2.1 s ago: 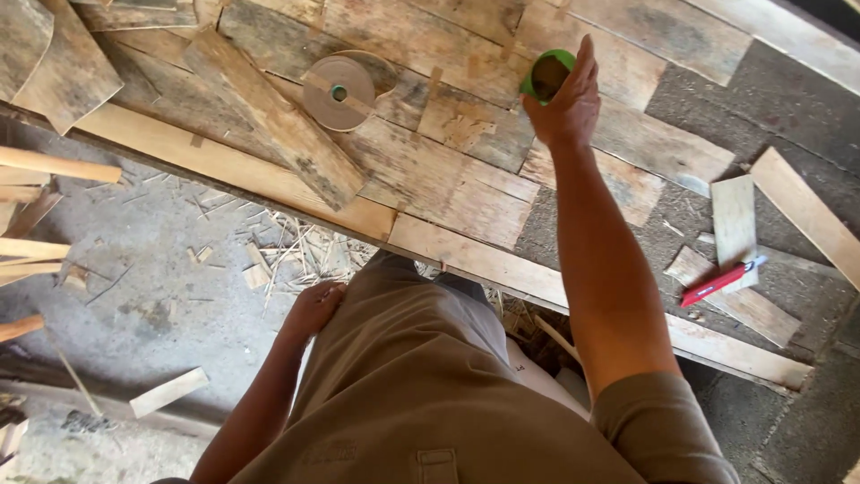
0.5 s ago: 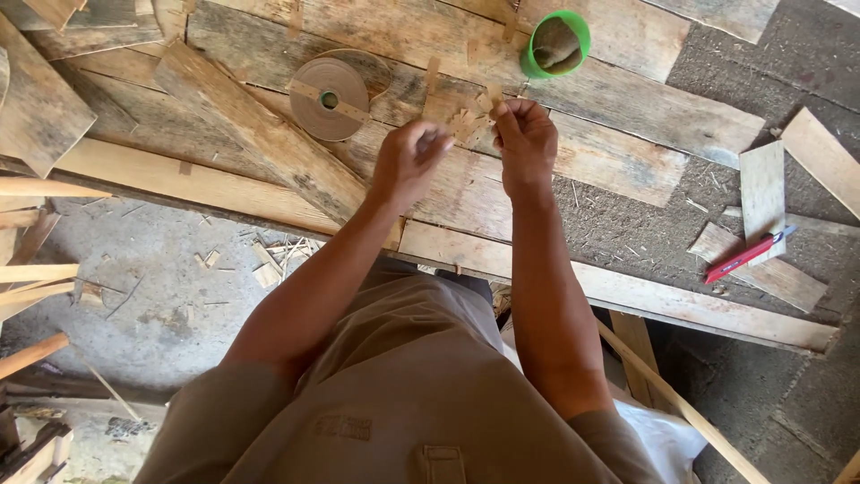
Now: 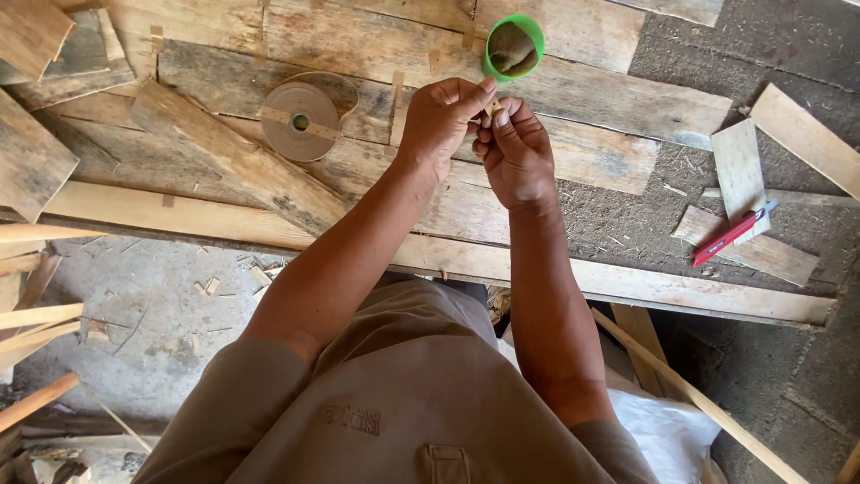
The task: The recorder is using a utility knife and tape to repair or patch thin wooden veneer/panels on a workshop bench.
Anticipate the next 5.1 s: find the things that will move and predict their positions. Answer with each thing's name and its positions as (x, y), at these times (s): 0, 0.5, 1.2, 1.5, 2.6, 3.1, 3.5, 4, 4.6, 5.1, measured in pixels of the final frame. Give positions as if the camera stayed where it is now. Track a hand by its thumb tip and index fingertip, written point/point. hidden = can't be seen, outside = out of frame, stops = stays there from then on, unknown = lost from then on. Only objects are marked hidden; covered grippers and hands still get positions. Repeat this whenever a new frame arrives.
short strip of brown paper tape: (492, 108) (492, 114) (508, 67) (509, 60) (521, 82) (522, 78) (522, 90) (522, 104) (522, 179) (554, 177)
left hand: (492, 81)/(486, 106) (489, 95)/(488, 97) (512, 55)/(509, 34) (512, 56)/(471, 42) (515, 69)/(493, 25) (510, 65)/(502, 31) (512, 56)/(509, 26) (507, 100)/(487, 81) (512, 176)/(493, 160) (518, 216)/(506, 195)
right hand: (502, 110)/(495, 114) (512, 114)/(504, 112) (518, 65)/(519, 66) (524, 74)/(550, 58) (533, 84)/(562, 63) (539, 89)/(564, 66) (532, 136)/(519, 66) (532, 119)/(534, 112) (538, 175)/(535, 174) (567, 172)/(567, 175)

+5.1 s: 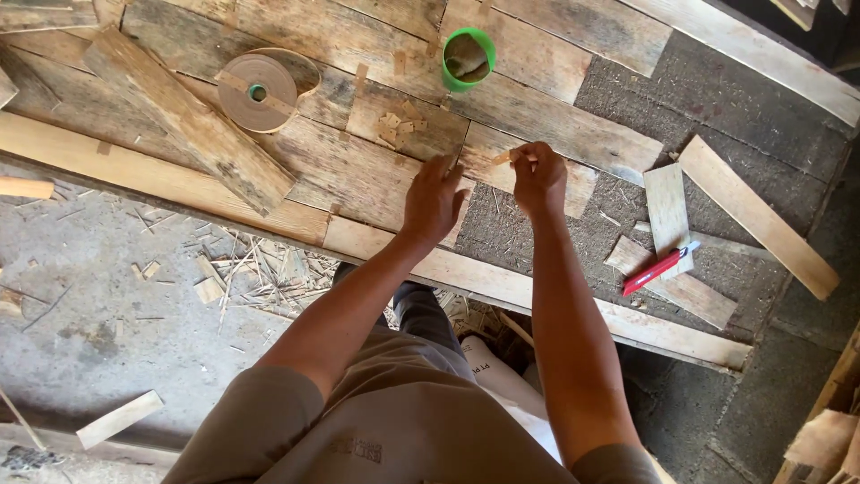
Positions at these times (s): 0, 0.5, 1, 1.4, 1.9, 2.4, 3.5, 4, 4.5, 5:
short strip of brown paper tape: (504, 157) (477, 125) (478, 118) (476, 120) (474, 119) (478, 118) (474, 119) (475, 132) (472, 123) (469, 114)
left hand: (466, 189)/(456, 166) (479, 183)/(473, 149) (473, 176)/(473, 148) (477, 180)/(474, 151) (475, 180)/(474, 151) (477, 178)/(475, 151) (473, 178)/(473, 151) (483, 183)/(475, 148) (456, 182)/(463, 158) (380, 207)/(378, 184)
right hand: (516, 153)/(517, 157) (482, 117)/(487, 114) (483, 113)/(489, 112) (484, 110)/(486, 110) (482, 113)/(486, 110) (482, 113)/(488, 111) (474, 117)/(499, 105) (472, 122)/(495, 98) (495, 120)/(482, 118) (431, 128)/(414, 104)

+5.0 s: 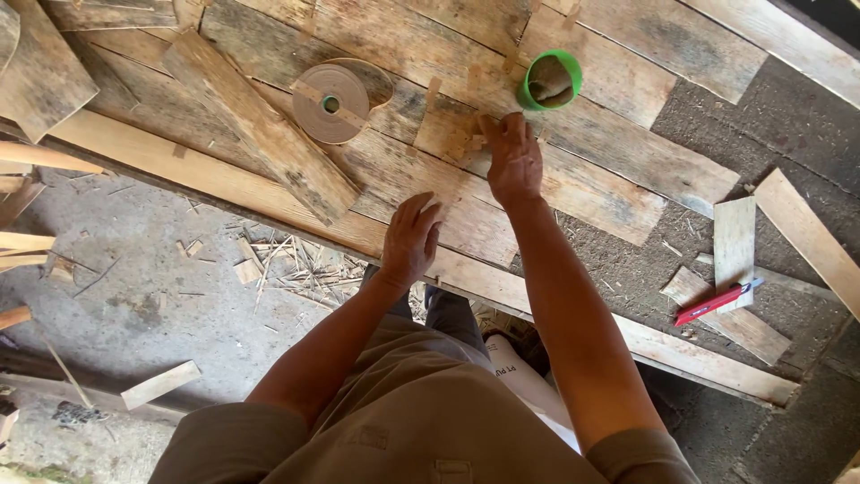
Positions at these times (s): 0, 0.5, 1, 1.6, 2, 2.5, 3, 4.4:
short strip of brown paper tape: hidden hidden hidden (469, 115) (505, 115) (524, 110) (538, 97) (560, 85)
left hand: (437, 225)/(439, 204) (425, 152)/(429, 143) (406, 151)/(408, 134) (466, 115)/(464, 101) (495, 109)/(489, 97) (517, 100)/(513, 85) (536, 90)/(533, 68) (550, 58)/(525, 43)
right hand: (495, 147)/(480, 123) (475, 155)/(477, 147) (446, 142)/(446, 139) (479, 126)/(472, 115) (503, 120)/(506, 107) (525, 114)/(531, 107) (543, 100)/(559, 96) (572, 94)/(599, 94)

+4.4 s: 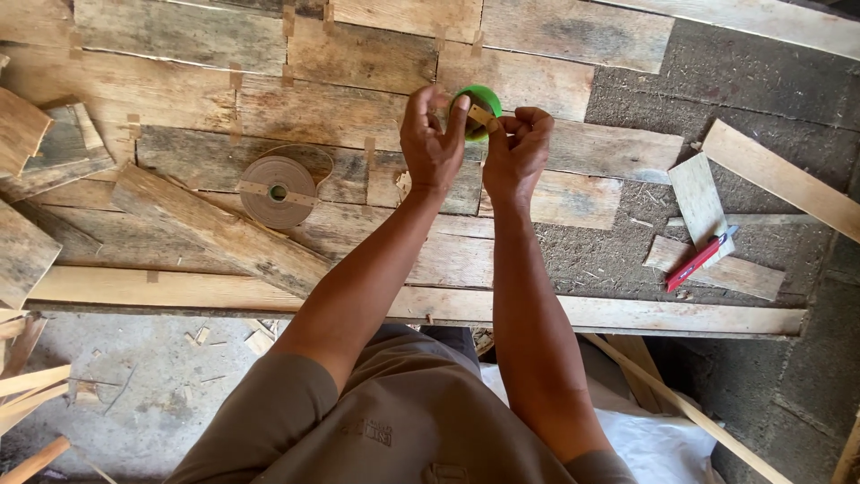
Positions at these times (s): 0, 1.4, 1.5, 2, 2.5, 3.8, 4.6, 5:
short strip of brown paper tape: (480, 116) (459, 115) (459, 123) (460, 172) (460, 199) (449, 211) stops
left hand: (460, 96)/(434, 86) (446, 114)/(423, 103) (443, 123)/(419, 113) (439, 179)/(417, 168) (455, 266)/(450, 238) (455, 262)/(450, 247) stops
right hand: (493, 120)/(519, 113) (502, 167)/(491, 103) (495, 141)/(501, 115) (476, 168)/(477, 170) (463, 208)/(467, 201) (449, 206)/(457, 201) (446, 197)/(470, 194) (445, 203)/(469, 190)

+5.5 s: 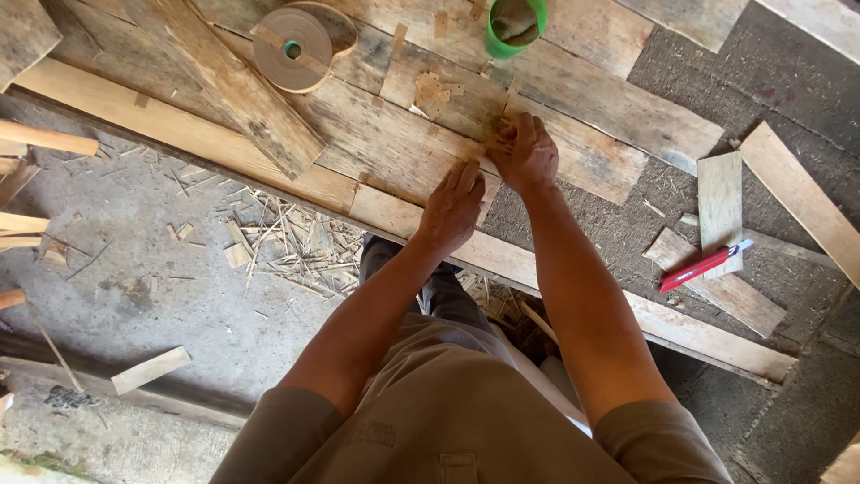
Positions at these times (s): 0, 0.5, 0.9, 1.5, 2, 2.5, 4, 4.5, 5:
short strip of brown paper tape: (485, 148) hidden hidden hidden hidden hidden (504, 165) stops
left hand: (482, 205)/(480, 175) (462, 229)/(458, 203) (441, 249)/(431, 223) (434, 238)/(421, 214) (429, 241)/(417, 218) (432, 251)/(419, 215) (419, 317)/(407, 266) (349, 319)/(339, 315) (368, 318)/(363, 302)
right hand: (483, 149)/(511, 122) (477, 136)/(448, 117) (448, 132)/(423, 113) (445, 129)/(430, 120) (435, 93)/(439, 92) (462, 129)/(461, 119) (511, 345)/(511, 340) (603, 338)/(604, 336) (651, 279)/(694, 285)

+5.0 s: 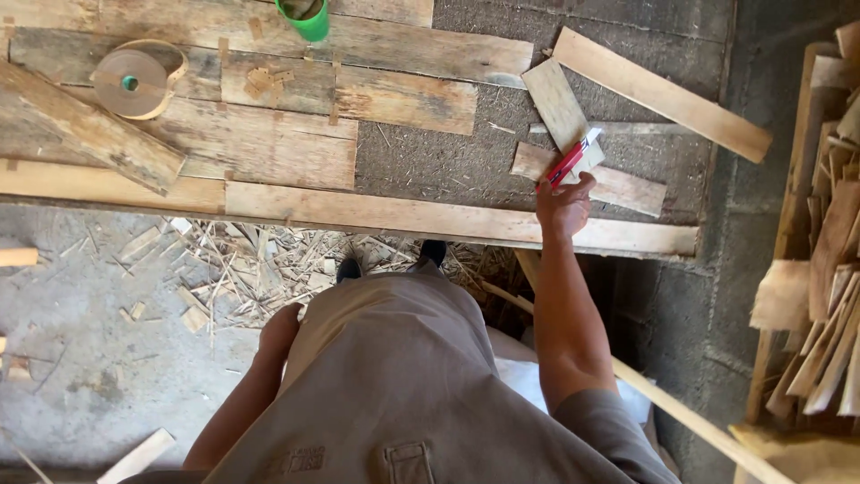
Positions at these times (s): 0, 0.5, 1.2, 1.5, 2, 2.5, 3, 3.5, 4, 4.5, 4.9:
red utility knife: (570, 160) (563, 152) (574, 114) (588, 105) (618, 19) (534, 162) (517, 144) (506, 73) (502, 127) (492, 122) (492, 122)
short pale veneer piece: (560, 116) (560, 116) (559, 109) (572, 101) (596, 14) outside stops
weathered veneer piece: (591, 180) (591, 180) (591, 180) (591, 180) (591, 180) (551, 179) (524, 180) (541, 119) (570, 116) stops
thin metal ruler: (618, 128) (618, 128) (618, 128) (660, 127) (659, 78) (580, 43) stops
left hand: (307, 318)/(301, 306) (322, 309)/(316, 302) (327, 317)/(322, 309) (331, 318)/(324, 308) (324, 326)/(317, 317) (326, 260)/(309, 249) (321, 247)/(274, 219) (320, 247)/(275, 218) (273, 236)/(222, 222) (247, 246)/(219, 217) (240, 248)/(219, 216)
right hand: (544, 184)/(583, 175) (548, 172)/(560, 173) (562, 159)/(585, 123) (580, 144)/(591, 132) (596, 54)/(620, 46) (534, 193)/(548, 159) (519, 172)/(531, 155) (515, 88)/(529, 81) (505, 147)/(529, 129) (318, 145)/(316, 141) (256, 120)/(244, 98)

